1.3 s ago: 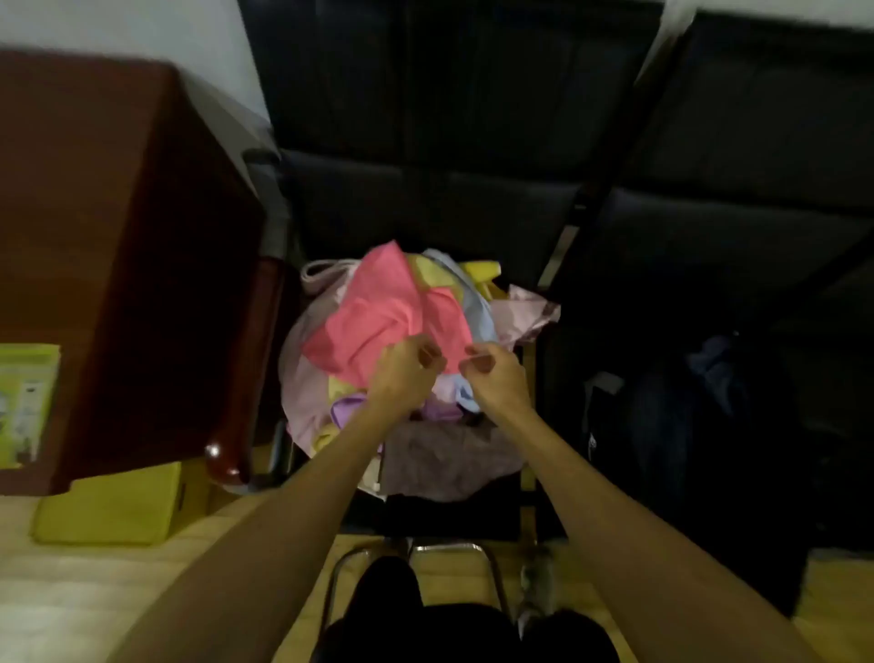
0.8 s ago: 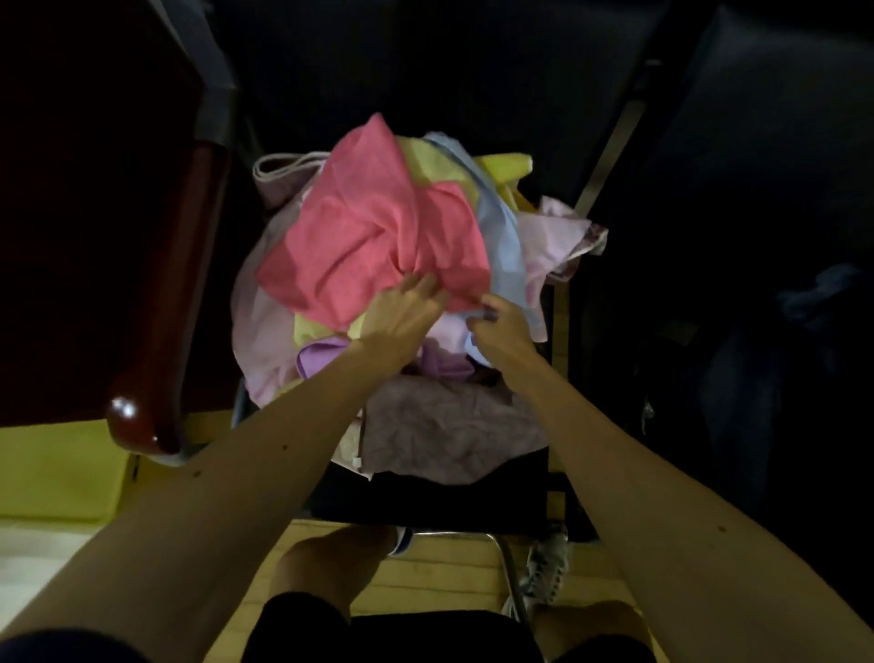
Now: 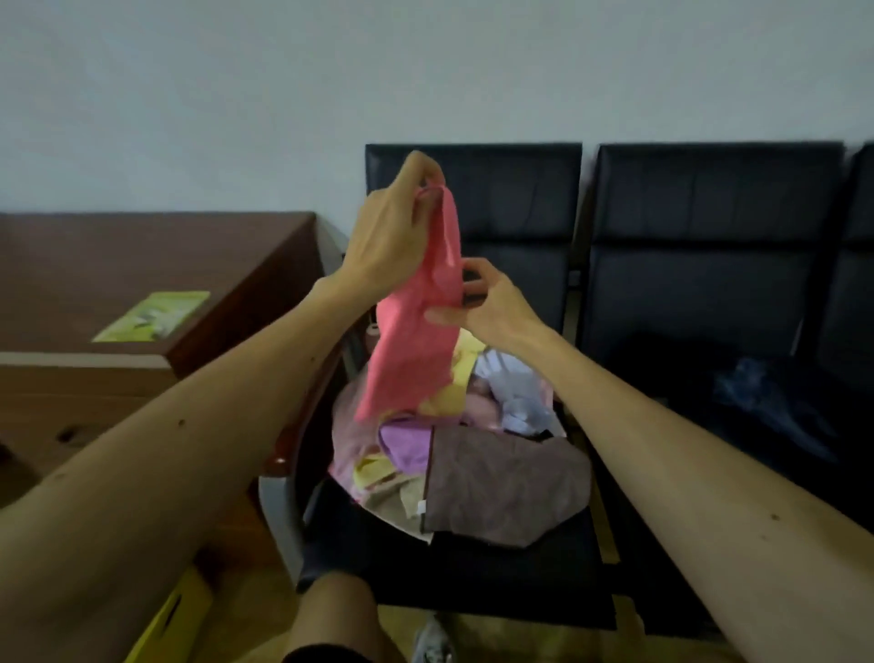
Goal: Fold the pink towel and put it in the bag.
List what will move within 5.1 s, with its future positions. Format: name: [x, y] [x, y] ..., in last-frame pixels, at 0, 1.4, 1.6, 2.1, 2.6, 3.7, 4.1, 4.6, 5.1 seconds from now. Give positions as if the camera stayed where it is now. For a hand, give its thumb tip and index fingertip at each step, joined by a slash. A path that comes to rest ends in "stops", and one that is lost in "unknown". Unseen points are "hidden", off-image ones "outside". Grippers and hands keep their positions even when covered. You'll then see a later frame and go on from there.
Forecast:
pink towel: [417, 321] [494, 418] [559, 420] [648, 465] [573, 504] [565, 645] outside [566, 607] [548, 597]
left hand: [422, 193]/[432, 188] [614, 57]/[616, 166] [595, 177]/[612, 250] [467, 396]/[494, 400] [434, 329]/[445, 338] [582, 480]/[601, 516] [624, 539]/[616, 495] [565, 482]/[592, 490] [559, 456]/[577, 447]
right hand: [425, 317]/[444, 280] [538, 144]/[563, 151] [612, 135]/[674, 167] [838, 138]/[820, 172] [805, 423]/[802, 423] [620, 524]/[604, 536] [664, 500]/[579, 537] [617, 536]/[636, 519] [615, 601]/[569, 539]

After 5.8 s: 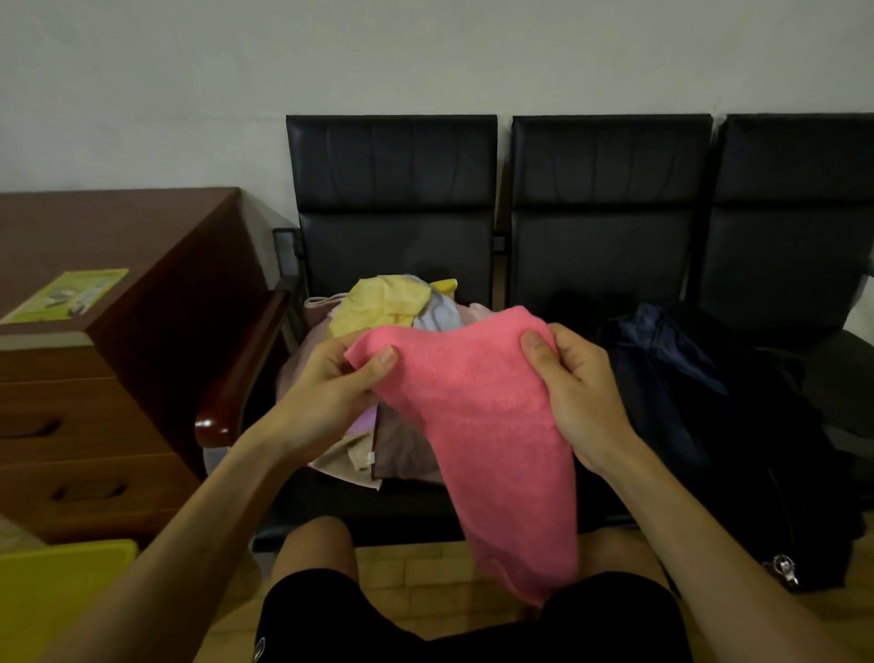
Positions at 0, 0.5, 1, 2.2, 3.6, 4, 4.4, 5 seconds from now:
pink towel: [494, 431] [499, 431] [460, 436] [481, 453] [481, 378] [489, 386] [484, 387] [478, 407]
left hand: [394, 350]/[418, 342] [490, 313]/[503, 317] [397, 318]/[404, 329] [471, 406]/[489, 405] [445, 305]/[448, 274] [449, 317]/[454, 297] [448, 315]/[434, 303] [464, 269]/[434, 286]
right hand: [524, 334]/[511, 358] [535, 355]/[511, 370] [497, 416]/[479, 422] [553, 339]/[498, 370] [536, 314]/[542, 269] [548, 306]/[547, 287] [554, 319]/[565, 327] [484, 459]/[485, 414]

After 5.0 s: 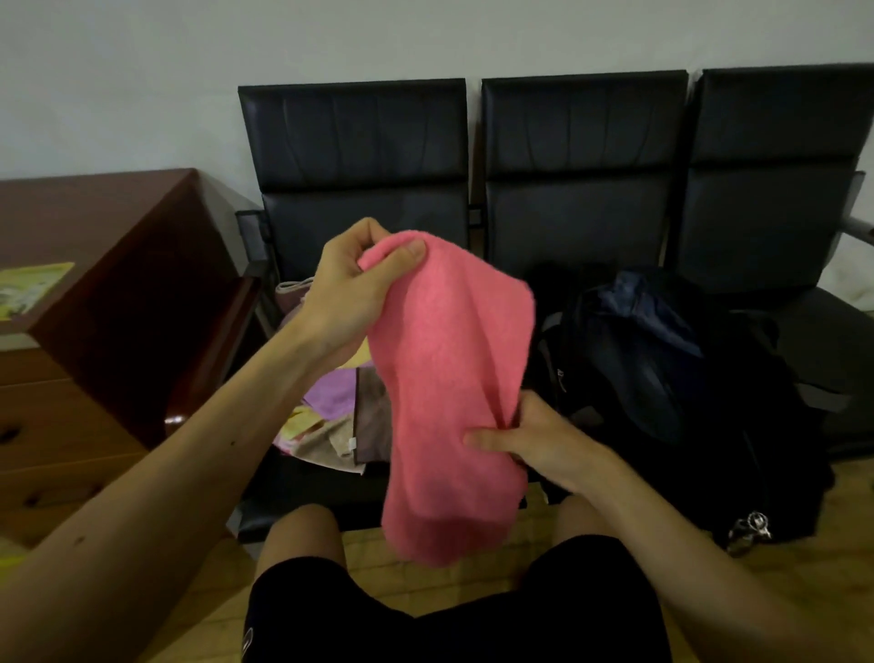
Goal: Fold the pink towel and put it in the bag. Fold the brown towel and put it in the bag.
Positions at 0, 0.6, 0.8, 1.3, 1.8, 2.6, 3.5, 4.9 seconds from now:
pink towel: [448, 390] [450, 435] [457, 465] [468, 444] [463, 386] [436, 342] [551, 345] [614, 357]
left hand: [425, 245]/[393, 266] [368, 297]/[388, 315] [342, 356]/[412, 373] [395, 365]/[447, 377] [419, 309]/[405, 311] [399, 316]/[390, 309] [543, 272]/[555, 295] [590, 356]/[578, 343]
right hand: [457, 442]/[460, 395] [482, 349]/[451, 355] [492, 339]/[456, 348] [498, 349]/[476, 362] [504, 313]/[526, 299] [486, 298]/[495, 286] [584, 359]/[562, 351] [635, 360]/[641, 347]

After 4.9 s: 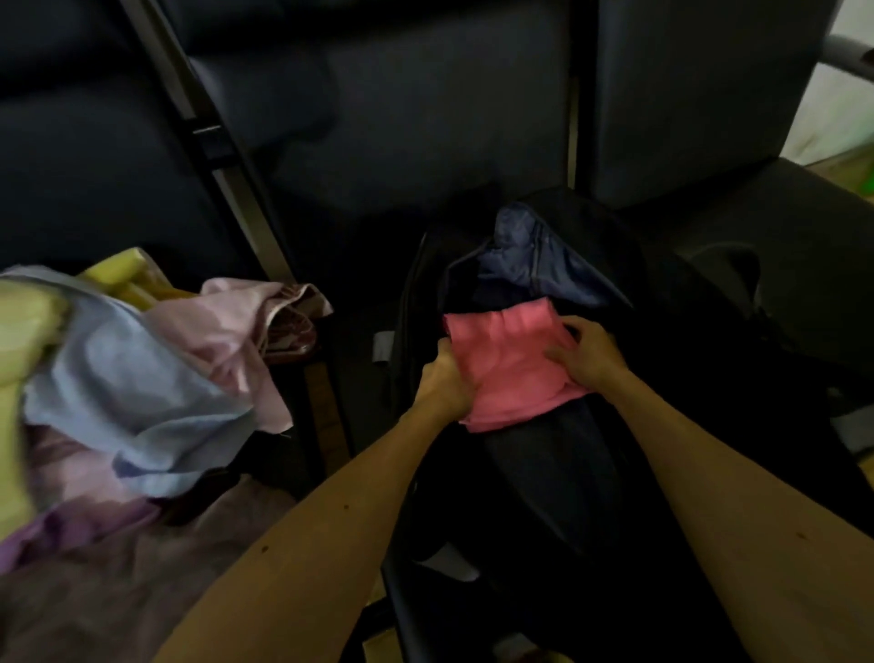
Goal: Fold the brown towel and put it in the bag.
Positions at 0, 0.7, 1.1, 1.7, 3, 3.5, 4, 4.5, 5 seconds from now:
pink towel: [512, 364] [514, 391] stops
brown towel: [123, 588] [123, 588] [123, 588] [110, 641] hidden outside outside outside outside
left hand: [472, 374]/[454, 346] [133, 518]/[118, 533] outside outside unknown
right hand: [546, 358]/[554, 326] [240, 598]/[218, 602] outside outside unknown

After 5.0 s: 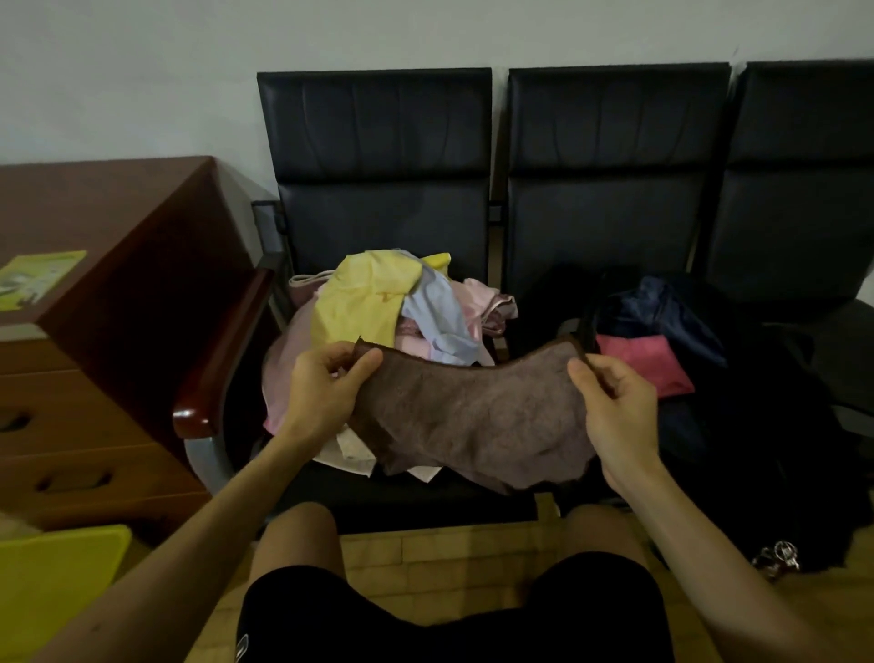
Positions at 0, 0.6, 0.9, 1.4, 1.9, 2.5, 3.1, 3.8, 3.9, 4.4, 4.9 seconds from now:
brown towel: [475, 417] [457, 465] [458, 467] [464, 419] [470, 396] [450, 414] [472, 467] [469, 485] [472, 468] [493, 321] [500, 384]
left hand: [374, 350]/[378, 358] [450, 375]/[460, 376] [476, 376]/[476, 380] [441, 370]/[457, 377] [386, 318]/[393, 339] [373, 321]/[385, 336] [404, 378]/[455, 393] [439, 438]/[441, 432] [437, 425]/[447, 409] [406, 263]/[453, 273] [421, 274]/[469, 292]
right hand: [573, 361]/[569, 360] [474, 401]/[467, 388] [473, 399]/[466, 391] [489, 389]/[491, 365] [485, 309]/[487, 320] [466, 418]/[459, 406] [479, 389]/[467, 377] [487, 447]/[484, 425] [491, 433]/[484, 409] [552, 284]/[559, 293] [582, 323]/[511, 341]

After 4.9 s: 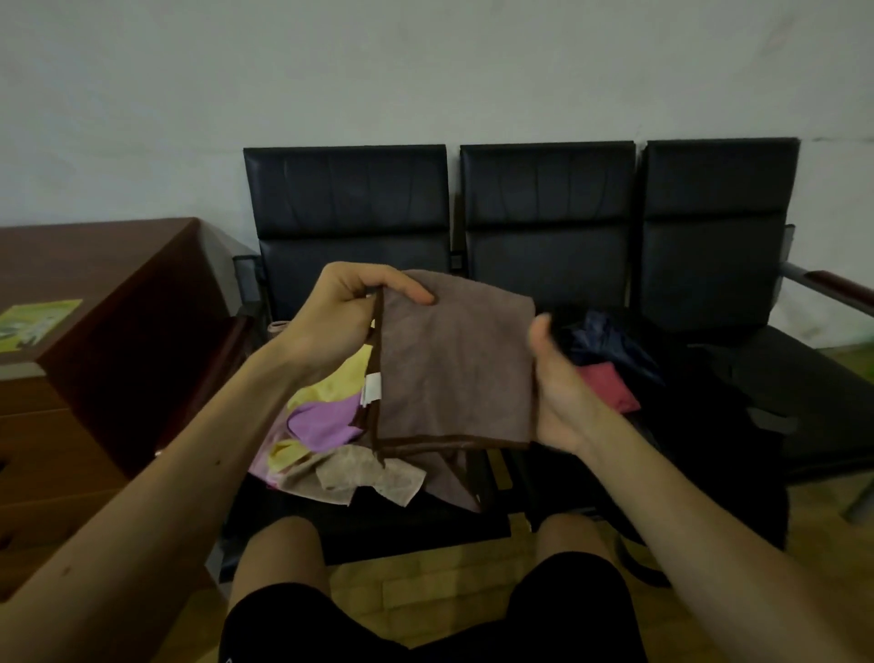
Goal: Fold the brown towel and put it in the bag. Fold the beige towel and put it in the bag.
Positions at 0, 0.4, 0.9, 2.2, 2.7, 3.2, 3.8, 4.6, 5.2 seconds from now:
brown towel: [453, 366] [464, 410] [509, 473] [663, 437] [619, 468] [611, 471] [618, 463] stops
beige towel: [358, 476] [358, 476] [358, 476] [358, 476] [358, 476] [358, 476] [358, 476] [341, 469] [369, 450]
left hand: [392, 294]/[428, 302] [388, 343]/[436, 361] [481, 472]/[477, 458] [643, 437]/[633, 433] [601, 473]/[580, 468] [594, 465]/[580, 445] [427, 475]/[423, 478] [409, 500]/[391, 485] [357, 397]/[354, 418]
right hand: [510, 321]/[464, 343] [483, 399]/[479, 386] [527, 480]/[530, 458] [684, 438]/[691, 416] [636, 461]/[643, 448] [632, 465]/[642, 447] [464, 484]/[463, 481] [396, 468]/[402, 485] [376, 430]/[381, 414]

